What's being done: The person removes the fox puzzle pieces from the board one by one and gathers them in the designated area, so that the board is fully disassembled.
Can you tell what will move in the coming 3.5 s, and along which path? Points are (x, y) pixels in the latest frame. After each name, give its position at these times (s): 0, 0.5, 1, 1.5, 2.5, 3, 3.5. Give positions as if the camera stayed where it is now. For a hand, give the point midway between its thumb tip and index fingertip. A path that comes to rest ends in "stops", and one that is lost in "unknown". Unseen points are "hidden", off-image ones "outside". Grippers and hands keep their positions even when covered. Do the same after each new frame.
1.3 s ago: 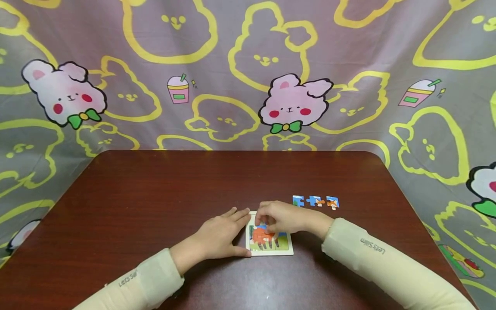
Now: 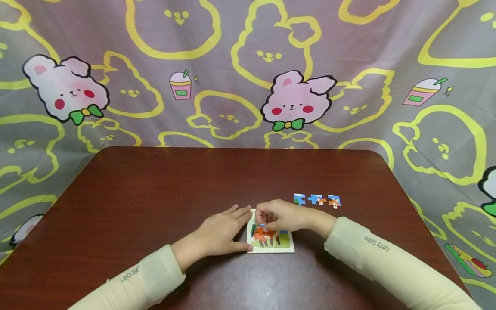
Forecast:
puzzle piece with fox rump and green tree: (259, 230) (259, 229) (264, 225) (279, 213) (304, 215) stops
right hand: (262, 229) (262, 228) (266, 222) (282, 211) (307, 212) stops

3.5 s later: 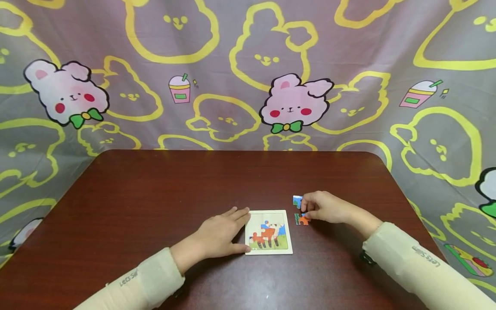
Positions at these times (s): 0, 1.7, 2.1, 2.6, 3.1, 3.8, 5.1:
puzzle piece with fox torso and blue sky: (268, 231) (268, 231) (267, 231) (268, 230) (267, 230) (268, 230) (292, 221)
right hand: (305, 216) (270, 227) (270, 228) (269, 227) (268, 226) (267, 224) (291, 214)

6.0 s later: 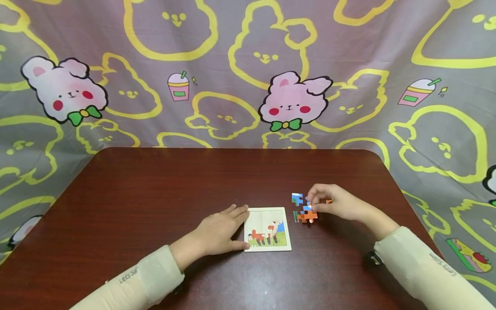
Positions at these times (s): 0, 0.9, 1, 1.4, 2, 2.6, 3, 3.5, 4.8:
right hand: (310, 207) (319, 207) (319, 208) (318, 209) (319, 208) (300, 211) (282, 219) (276, 227) (276, 230)

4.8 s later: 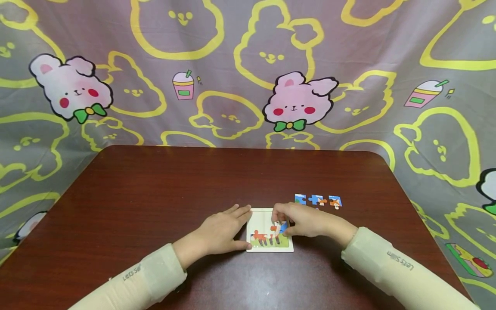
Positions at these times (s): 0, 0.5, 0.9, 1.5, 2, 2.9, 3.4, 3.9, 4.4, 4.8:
puzzle piece with white fox chest: (280, 228) (280, 228) (282, 226) (286, 224) (292, 222) (306, 216) (320, 214) (330, 211) (339, 215) (339, 216)
right hand: (279, 231) (280, 229) (281, 226) (286, 224) (292, 222) (305, 217) (319, 213) (330, 211) (337, 213) (338, 214)

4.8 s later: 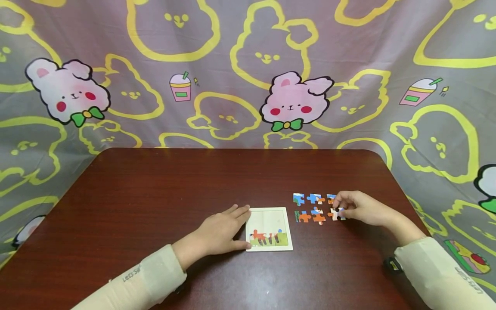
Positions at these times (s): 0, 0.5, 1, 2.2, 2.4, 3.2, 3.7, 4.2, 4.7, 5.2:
right hand: (336, 212) (339, 212) (329, 208) (273, 222) (268, 227) (260, 236) (261, 236) (259, 236) (257, 235) (260, 231)

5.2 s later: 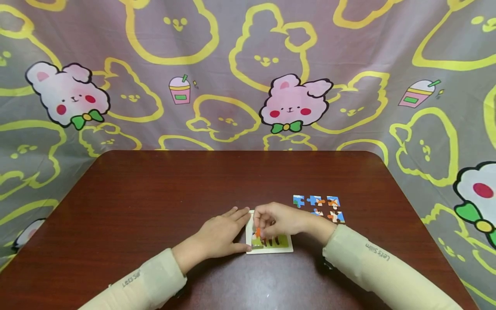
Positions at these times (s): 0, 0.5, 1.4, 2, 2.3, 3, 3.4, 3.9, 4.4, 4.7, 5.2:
puzzle piece with fox tail and grass: (258, 237) (270, 229) (293, 223) (301, 230) (304, 234) (306, 237) (306, 237) (306, 239) (306, 239) (306, 239) hidden
right hand: (259, 233) (271, 225) (294, 219) (303, 226) (305, 229) (307, 232) (307, 232) (302, 230) (281, 231) (274, 236) (275, 241)

